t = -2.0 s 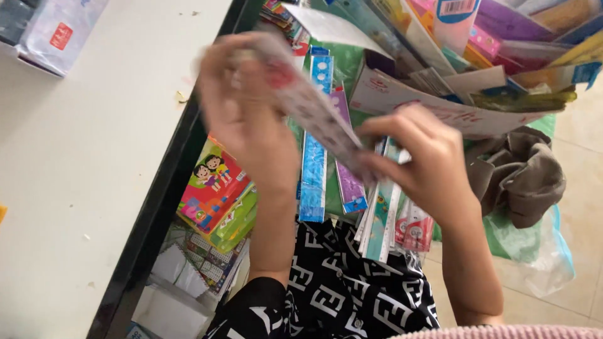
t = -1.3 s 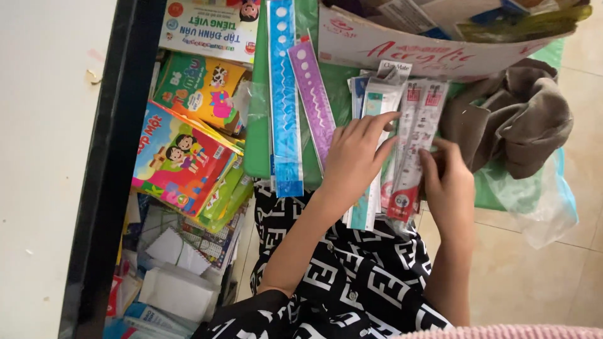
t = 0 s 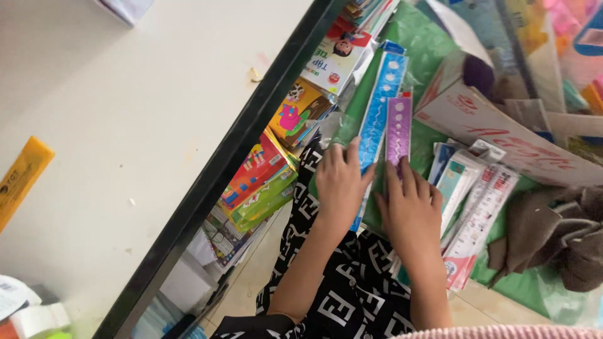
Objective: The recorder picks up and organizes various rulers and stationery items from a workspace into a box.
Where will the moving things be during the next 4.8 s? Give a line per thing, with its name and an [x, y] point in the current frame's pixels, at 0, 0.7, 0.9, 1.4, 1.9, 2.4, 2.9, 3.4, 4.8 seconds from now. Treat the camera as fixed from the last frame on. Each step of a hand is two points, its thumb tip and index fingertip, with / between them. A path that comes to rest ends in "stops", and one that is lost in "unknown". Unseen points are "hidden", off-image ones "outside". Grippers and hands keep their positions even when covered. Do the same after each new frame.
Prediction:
long purple stencil ruler: [479, 75] [483, 77] [485, 78] [415, 93] [401, 142] [380, 148] [393, 189] [393, 189] hidden
clear 30 cm ruler with blue label: hidden hidden hidden hidden [502, 68] [502, 68] [491, 72] [522, 108] [373, 153]
left hand: [374, 165]/[356, 138] [438, 135]/[423, 92] [493, 94]/[471, 48] [455, 108]/[430, 93] [400, 102]/[383, 90] [382, 109]/[366, 83] [459, 78]/[457, 64] [500, 121]/[474, 63] [400, 132]/[390, 111]
right hand: [379, 196]/[393, 162] [442, 193]/[462, 157] [488, 161]/[513, 128] [485, 131]/[500, 119] [394, 199]/[401, 175] [374, 186]/[377, 162] [507, 121]/[530, 106] [482, 171]/[496, 162] [405, 160]/[440, 139]

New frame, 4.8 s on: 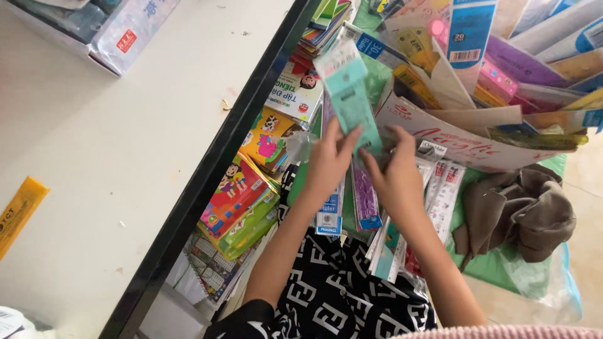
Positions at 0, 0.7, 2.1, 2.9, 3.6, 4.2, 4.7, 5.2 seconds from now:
mint green ruler: [351, 104] [388, 191] [466, 222] [458, 226] [466, 227] hidden hidden [468, 236]
brown cloth: [518, 212] [518, 212] [558, 214] [547, 202] [558, 181] [559, 196] stops
long yellow ruler in sleeve: hidden hidden hidden hidden hidden [521, 135] [451, 113] [475, 104]
left hand: [356, 131]/[346, 116] [372, 192]/[385, 194] [460, 226]/[458, 201] [451, 235]/[455, 206] [453, 235]/[464, 219] [433, 164]/[436, 147] [386, 154]/[397, 142] [377, 149]/[397, 140]
right hand: [365, 154]/[390, 132] [407, 183]/[403, 165] [496, 220]/[507, 208] [521, 202]/[570, 199] [498, 201]/[541, 188] [475, 143]/[483, 128] [457, 121]/[465, 119] [495, 121]/[503, 118]

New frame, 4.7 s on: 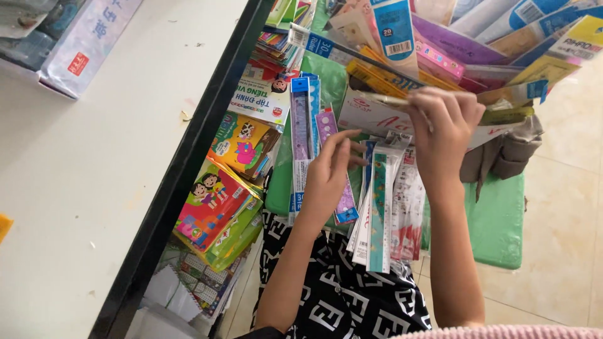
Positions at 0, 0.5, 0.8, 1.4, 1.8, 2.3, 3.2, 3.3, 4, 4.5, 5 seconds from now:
long yellow ruler in sleeve: [396, 99] [415, 86] [391, 125] [353, 155] [289, 151] [301, 151] [306, 152] stops
short yellow ruler with red tag: [504, 116] [504, 116] [504, 116] [504, 116] [504, 116] [504, 116] [504, 116] [491, 128] [554, 171] [419, 186] [328, 181]
left hand: [347, 145]/[357, 133] [337, 142]/[357, 131] [317, 132]/[343, 110] [317, 203]/[309, 171] [294, 197]/[289, 186] [305, 174]/[292, 157] [452, 169]/[454, 147] [463, 161]/[467, 138] [467, 170]/[456, 118] [356, 196]/[356, 184] [279, 197]/[279, 189]
right hand: [409, 106]/[415, 104] [442, 102]/[449, 98] [433, 118]/[434, 113] [344, 213]/[338, 218] [335, 208]/[329, 197] [331, 201]/[327, 189] [510, 132]/[541, 118] [511, 128]/[531, 126] outside [505, 189]/[502, 164] [397, 172]/[394, 174]

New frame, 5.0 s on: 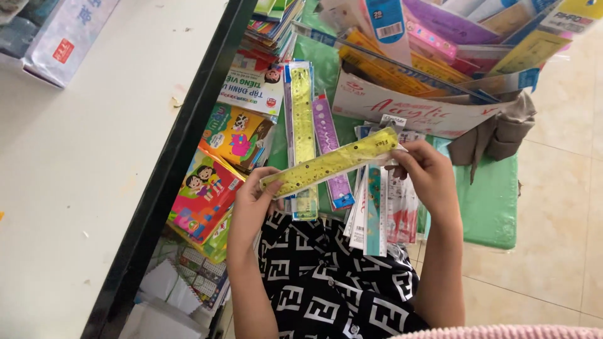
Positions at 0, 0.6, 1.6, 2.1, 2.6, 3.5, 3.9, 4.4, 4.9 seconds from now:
short yellow ruler with red tag: [330, 164] [316, 167] [315, 174] [325, 143] [327, 140] [346, 163] stops
clear 30 cm ruler with blue label: [396, 66] [396, 66] [396, 66] [396, 66] [396, 66] [375, 97] [372, 100] [379, 96] [386, 94]
bunch of orange rulers: [396, 70] [396, 70] [396, 70] [396, 70] [396, 70] [396, 70] [397, 74] [482, 26] [470, 68]
left hand: [280, 181]/[280, 174] [264, 183]/[265, 177] [293, 212]/[290, 206] [324, 180]/[321, 180] [339, 173]/[327, 160] [353, 84]/[336, 70] [344, 84]/[339, 91] [359, 84]/[351, 84] [368, 82]/[358, 84]
right hand: [399, 154]/[397, 156] [384, 149]/[381, 136] [362, 129]/[365, 108] [337, 160]/[337, 140] [345, 160]/[343, 152] [414, 92]/[406, 85] [385, 81]/[393, 59] [475, 14]/outside [431, 68]/[444, 52]

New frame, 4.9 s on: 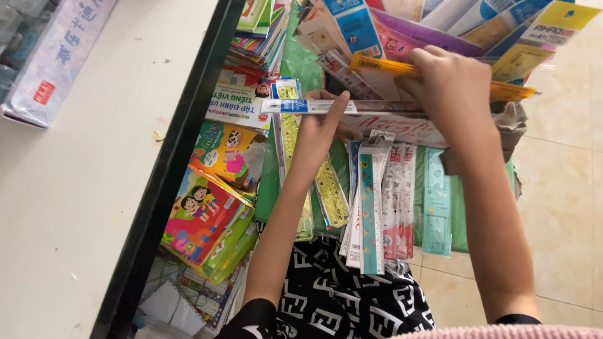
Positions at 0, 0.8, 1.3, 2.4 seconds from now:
clear 30 cm ruler with blue label: [363, 107] [359, 99] [370, 109] [447, 226]
bunch of orange rulers: [441, 78] [514, 85] [531, 181] [490, 205]
left hand: [340, 100]/[333, 100] [350, 97]/[338, 83] [349, 111]/[335, 95] [445, 182]/[464, 200]
right hand: [403, 80]/[414, 63] [541, 45]/[532, 53] [473, 185]/[472, 179] [454, 223]/[491, 213]

